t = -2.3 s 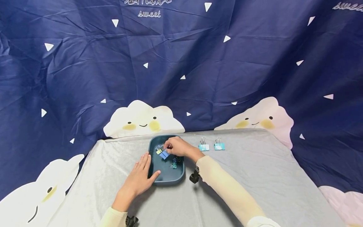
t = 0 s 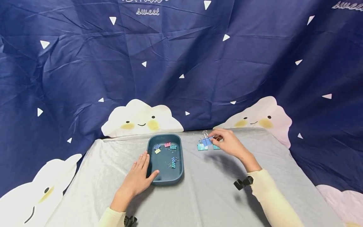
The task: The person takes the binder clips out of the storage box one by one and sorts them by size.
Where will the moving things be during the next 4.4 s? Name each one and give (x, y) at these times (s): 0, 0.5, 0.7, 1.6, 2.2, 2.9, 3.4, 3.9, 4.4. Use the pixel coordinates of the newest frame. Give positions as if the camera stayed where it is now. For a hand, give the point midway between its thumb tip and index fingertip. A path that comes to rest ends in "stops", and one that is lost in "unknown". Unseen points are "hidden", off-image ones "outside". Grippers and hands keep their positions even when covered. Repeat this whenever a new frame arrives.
large blue binder clip: (207, 142) (219, 142) (225, 141) (236, 143) stops
right hand: (213, 138) (227, 138) (233, 138) (243, 140) (243, 142) (242, 142) (243, 142) (246, 138) (233, 134)

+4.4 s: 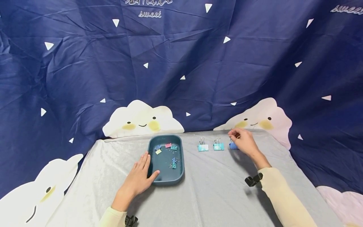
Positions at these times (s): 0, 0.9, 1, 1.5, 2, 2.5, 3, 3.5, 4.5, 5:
medium blue binder clip: (158, 148) (158, 148) (158, 148) (158, 148) (158, 148) (158, 148) (158, 148) (160, 153) (163, 155) (164, 153)
right hand: (234, 135) (195, 137) (192, 138) (175, 139) (167, 141) (163, 142) (162, 148) (164, 155) (167, 152) (168, 150)

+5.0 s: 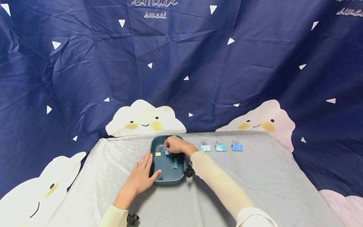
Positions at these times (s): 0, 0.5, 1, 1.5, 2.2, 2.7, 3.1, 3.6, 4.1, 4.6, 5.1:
medium blue binder clip: (167, 153) (166, 152) (167, 151) (171, 150) (181, 150) (191, 152) (199, 154) (205, 158) (208, 161) stops
right hand: (170, 150) (170, 150) (172, 148) (176, 146) (187, 147) (197, 150) (205, 153) (212, 157) (214, 160) stops

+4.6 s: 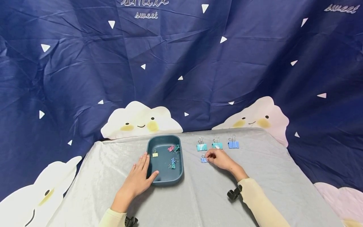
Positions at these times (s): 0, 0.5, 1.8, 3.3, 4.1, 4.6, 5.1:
pink binder clip: (171, 148) (171, 148) (171, 148) hidden hidden hidden (170, 157)
right hand: (211, 159) (211, 159) (192, 146) (167, 150) (172, 159) (175, 159) (176, 157)

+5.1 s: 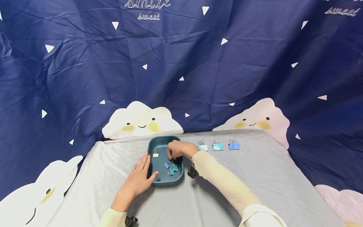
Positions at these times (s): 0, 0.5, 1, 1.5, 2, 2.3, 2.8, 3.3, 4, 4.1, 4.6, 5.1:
pink binder clip: (170, 158) (170, 155) (168, 152) (168, 150) (169, 150) (169, 149) (172, 149) (176, 150) (188, 149) (191, 149) (204, 149) (217, 150)
right hand: (176, 157) (174, 155) (170, 149) (172, 149) (174, 147) (174, 147) (176, 147) (181, 147) (193, 147) (196, 147) (209, 147) (222, 149)

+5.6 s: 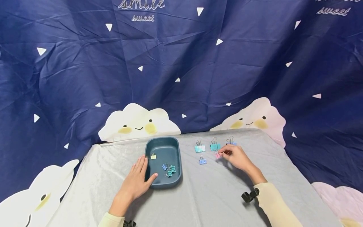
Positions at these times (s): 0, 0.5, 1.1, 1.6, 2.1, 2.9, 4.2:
right hand: (224, 153) (225, 157) (225, 158) (225, 158) (225, 157) (226, 154) (205, 150)

